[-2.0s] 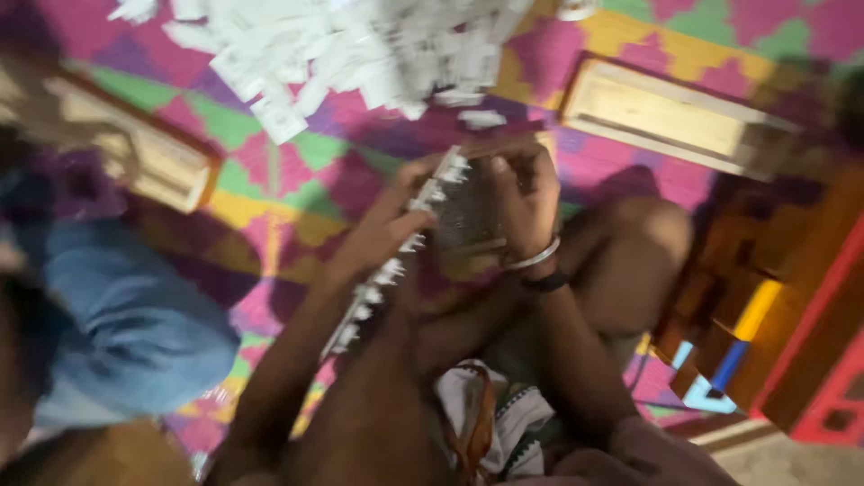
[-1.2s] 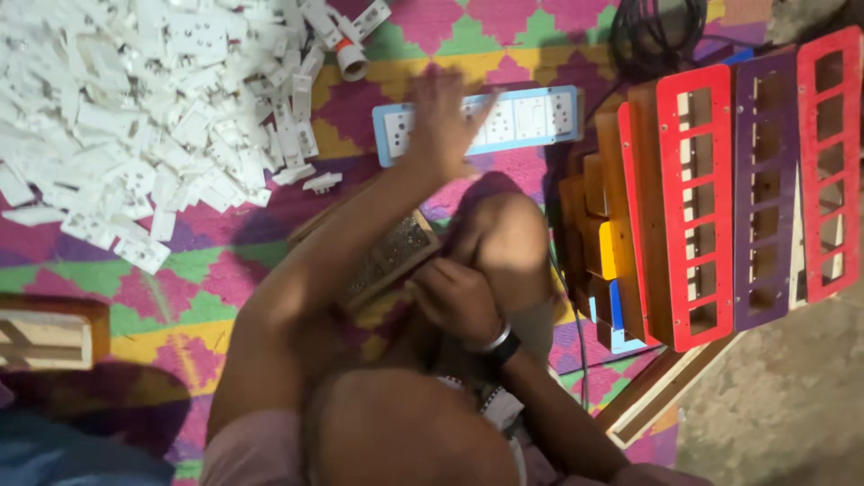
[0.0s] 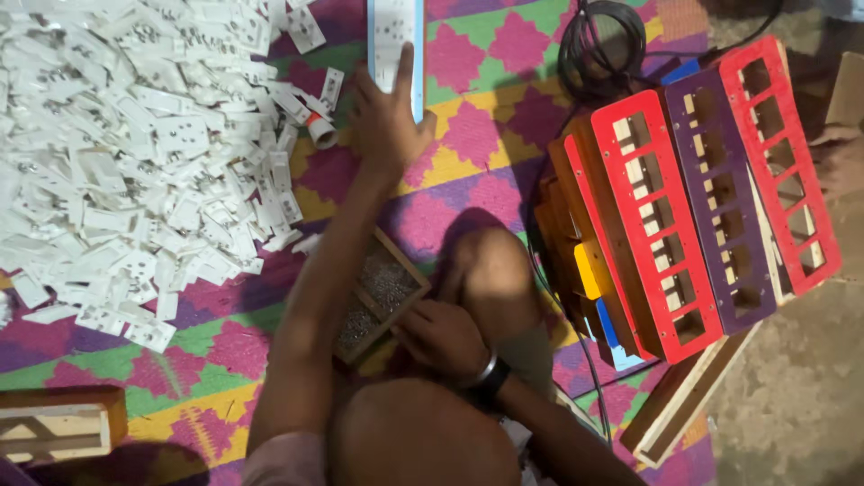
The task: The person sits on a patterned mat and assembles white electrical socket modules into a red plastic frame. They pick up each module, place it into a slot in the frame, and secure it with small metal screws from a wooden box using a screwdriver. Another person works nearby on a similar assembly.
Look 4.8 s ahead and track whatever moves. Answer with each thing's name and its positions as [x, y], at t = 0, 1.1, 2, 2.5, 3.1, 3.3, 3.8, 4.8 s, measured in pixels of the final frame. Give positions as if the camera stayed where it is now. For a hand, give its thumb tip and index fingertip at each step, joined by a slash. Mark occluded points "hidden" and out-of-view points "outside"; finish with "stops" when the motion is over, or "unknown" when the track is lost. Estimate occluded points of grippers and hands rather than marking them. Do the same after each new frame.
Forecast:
light blue socket panel: [396, 38] outside [478, 76] stops
wooden screw tray: [367, 297] [344, 272] [324, 273] [327, 326] stops
red slotted frame: [655, 224] [655, 224] [587, 173] [417, 163] [448, 192] [448, 181] [460, 195] [354, 247]
long wooden box base: [610, 236] [610, 236] [551, 185] [342, 183] [410, 189] [399, 187] [376, 188] [357, 237]
left hand: [432, 104]/[408, 18] [489, 27]/outside [374, 274]/[364, 231] [357, 303]/[365, 258] [354, 251]/[334, 209] [350, 226]/[345, 189] [346, 214]/[355, 178] [201, 414]/[227, 371]
right hand: [397, 332]/[401, 324] [409, 311]/[397, 291] [552, 289]/[617, 245] [344, 368]/[360, 300] [392, 206]/[381, 216] [383, 196]/[381, 216] [391, 203]/[381, 220] [320, 293]/[327, 295]

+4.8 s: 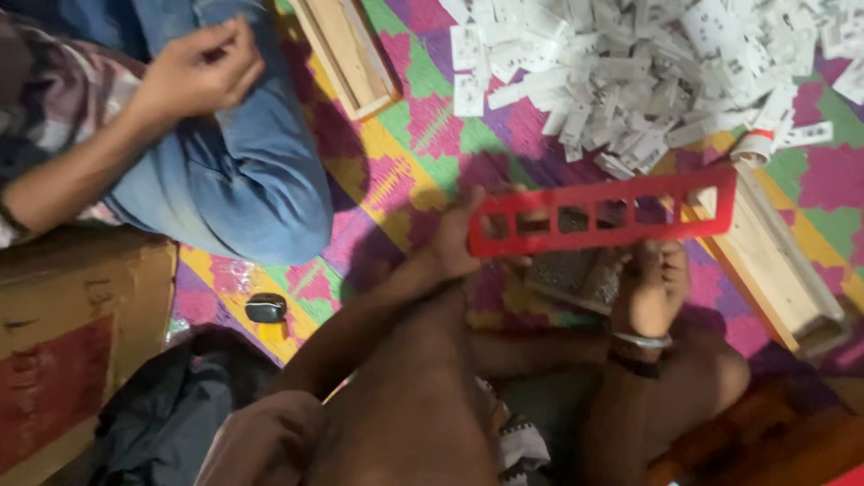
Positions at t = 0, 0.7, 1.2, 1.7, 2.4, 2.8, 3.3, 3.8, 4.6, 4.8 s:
red slotted frame: [603, 215] [446, 70] [467, 82] [574, 151] [592, 173] [600, 180] [600, 180] [594, 170] [581, 186] [582, 191]
white five-hole socket module: hidden hidden hidden [536, 197] [510, 217] [493, 198] [496, 192] [506, 190] [493, 201] [494, 202]
left hand: [474, 183]/[524, 187] [341, 123]/[383, 88] [341, 120]/[387, 86] [446, 139]/[501, 129] [490, 167]/[531, 165] [490, 188]/[511, 167] [496, 172]/[519, 161] [503, 161]/[529, 148] [504, 194]/[516, 164] [510, 204]/[517, 171]
right hand: [655, 244]/[651, 249] [551, 157]/[555, 145] [551, 61]/[561, 57] [557, 211]/[556, 190] [529, 219]/[528, 193] [513, 201]/[517, 183] [535, 272]/[537, 252] [534, 256]/[535, 248] [559, 263]/[556, 252] [555, 261]/[556, 253]

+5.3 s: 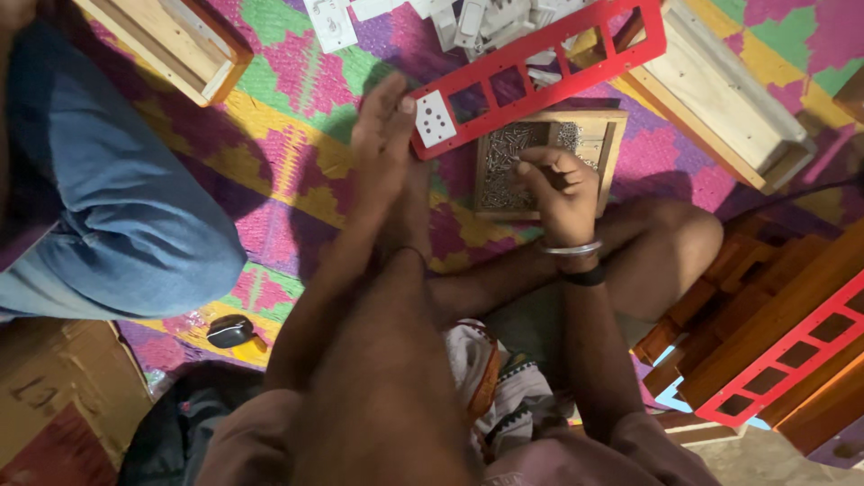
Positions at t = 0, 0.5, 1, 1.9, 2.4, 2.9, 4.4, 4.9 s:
white five-hole socket module: [433, 119] [429, 117] [429, 117] [433, 122] [441, 127] [454, 133] [457, 140] [454, 130]
left hand: [411, 99]/[398, 73] [501, 163]/[498, 157] [500, 159]/[508, 168] [447, 161]/[415, 76] [435, 142]/[407, 90] [445, 146]/[425, 106] [447, 155]/[429, 121] [443, 142]/[431, 110]
right hand: [524, 166]/[525, 155] [511, 176]/[512, 167] [517, 183]/[518, 173] [515, 179]/[519, 155] [513, 180]/[516, 169] [511, 178]/[518, 172] [472, 161]/[495, 154] [493, 181]/[502, 162]

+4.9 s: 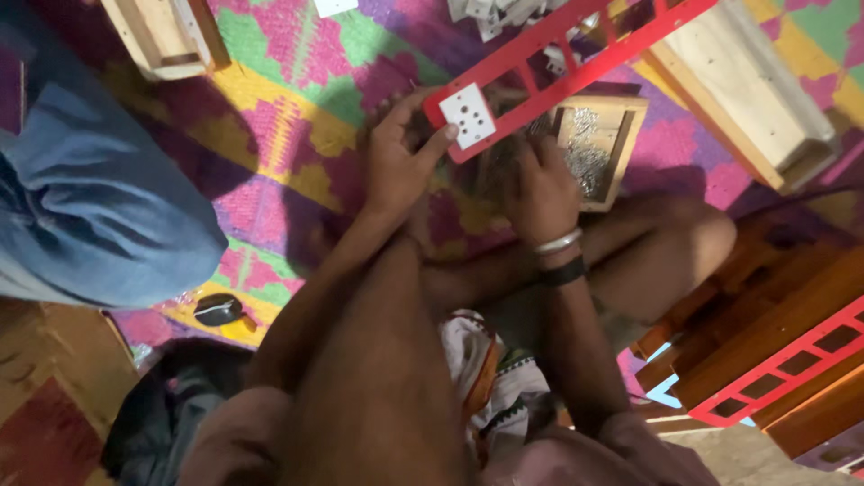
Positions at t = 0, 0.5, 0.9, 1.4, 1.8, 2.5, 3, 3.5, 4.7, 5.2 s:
red slotted frame: [567, 57] [577, 53] [580, 46] [583, 44] [587, 43] [590, 48] [541, 34] [539, 34] [555, 29] [550, 31]
white five-hole socket module: [467, 115] [474, 119] [468, 123] [474, 123] [473, 119] [490, 121] [464, 94] [466, 96] [478, 98] [478, 99]
left hand: [454, 128]/[443, 92] [462, 136]/[445, 95] [458, 131]/[446, 99] [461, 133]/[450, 103] [457, 134]/[448, 104] [472, 140]/[502, 112] [464, 111]/[452, 80] [454, 113]/[446, 95] [458, 118]/[434, 93] [461, 120]/[429, 98]
right hand: [504, 172]/[515, 151] [510, 155]/[514, 145] [481, 119]/[479, 112] [479, 113]/[494, 111] [481, 116]/[496, 121] [560, 94]/[542, 102] [504, 182]/[499, 166] [576, 165]/[582, 151] [501, 119]/[499, 117] [495, 121]/[493, 117]

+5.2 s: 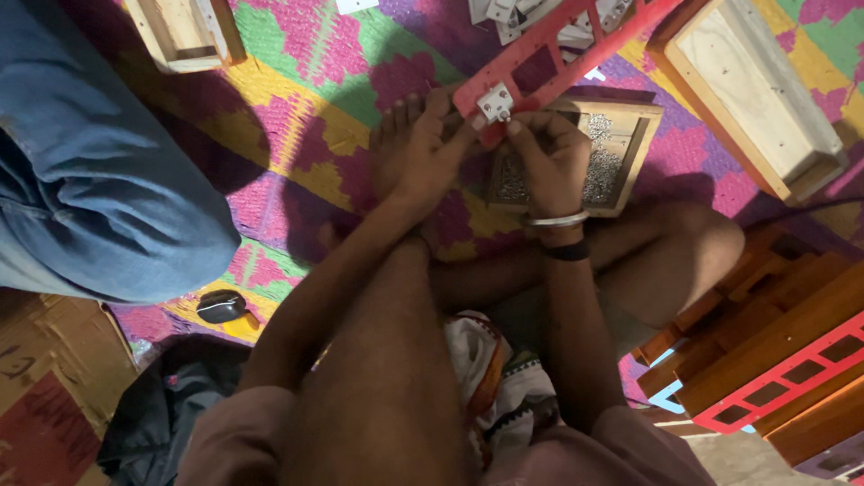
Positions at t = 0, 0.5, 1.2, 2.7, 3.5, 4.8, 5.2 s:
red slotted frame: [570, 38] [562, 36] [561, 32] [590, 31] [604, 17] [609, 16] [603, 21]
left hand: [479, 123]/[446, 100] [474, 120]/[448, 91] [474, 115]/[467, 88] [491, 124]/[472, 93] [490, 124]/[488, 87] [492, 121]/[494, 85] [482, 129]/[483, 94]
right hand: [513, 124]/[510, 121] [505, 121]/[512, 115] [479, 159]/[506, 127] [558, 140]/[565, 129] [507, 99]/[512, 88] [514, 91]/[544, 85] [551, 74]/[564, 80]

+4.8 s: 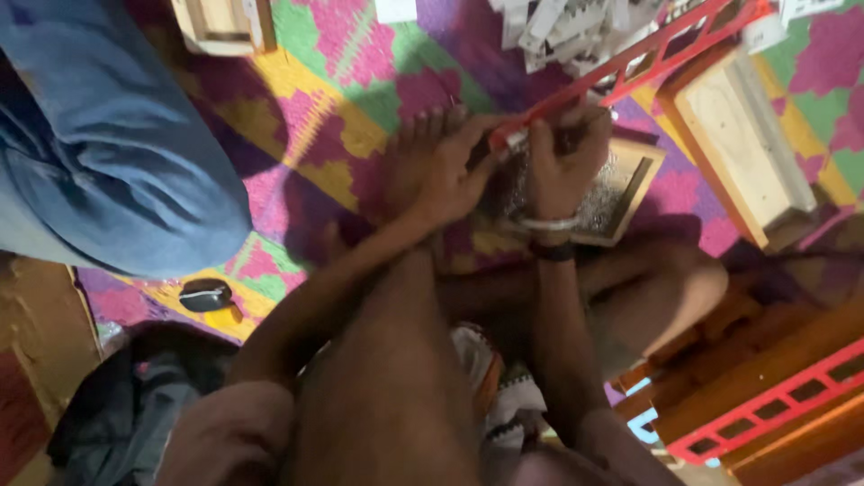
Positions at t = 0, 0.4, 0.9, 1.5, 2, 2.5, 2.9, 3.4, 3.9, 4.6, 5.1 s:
red slotted frame: [632, 65] [628, 69] [634, 64] outside [605, 47] [622, 69] [622, 72] [623, 66] [554, 38] [576, 25] [561, 33]
white five-hole socket module: [516, 138] [520, 135] [476, 139] [444, 115] [473, 128] [486, 141] [488, 139] [485, 137] [456, 122] [455, 121] [449, 116]
white switch module: hidden hidden hidden outside [582, 124] [524, 127] [548, 120] [502, 120] [472, 101] stops
white switch module: hidden hidden hidden hidden hidden hidden hidden hidden hidden [639, 93] [558, 133]
left hand: [511, 145]/[516, 112] [502, 151]/[508, 119] [499, 160]/[481, 71] [489, 117]/[431, 45] [502, 139]/[463, 57] [514, 151]/[488, 75] [514, 149]/[489, 73] [503, 145]/[485, 69] [495, 129]/[446, 54] [491, 127]/[451, 54] [485, 127]/[449, 50]
right hand: [533, 120]/[562, 118] [570, 109]/[581, 116] [560, 160]/[555, 160] outside [595, 158]/[606, 141] [549, 121]/[548, 96] [578, 128]/[585, 95] [515, 141]/[520, 121] [600, 47]/[640, 10] [643, 100]/[638, 85] [563, 142]/[556, 134]

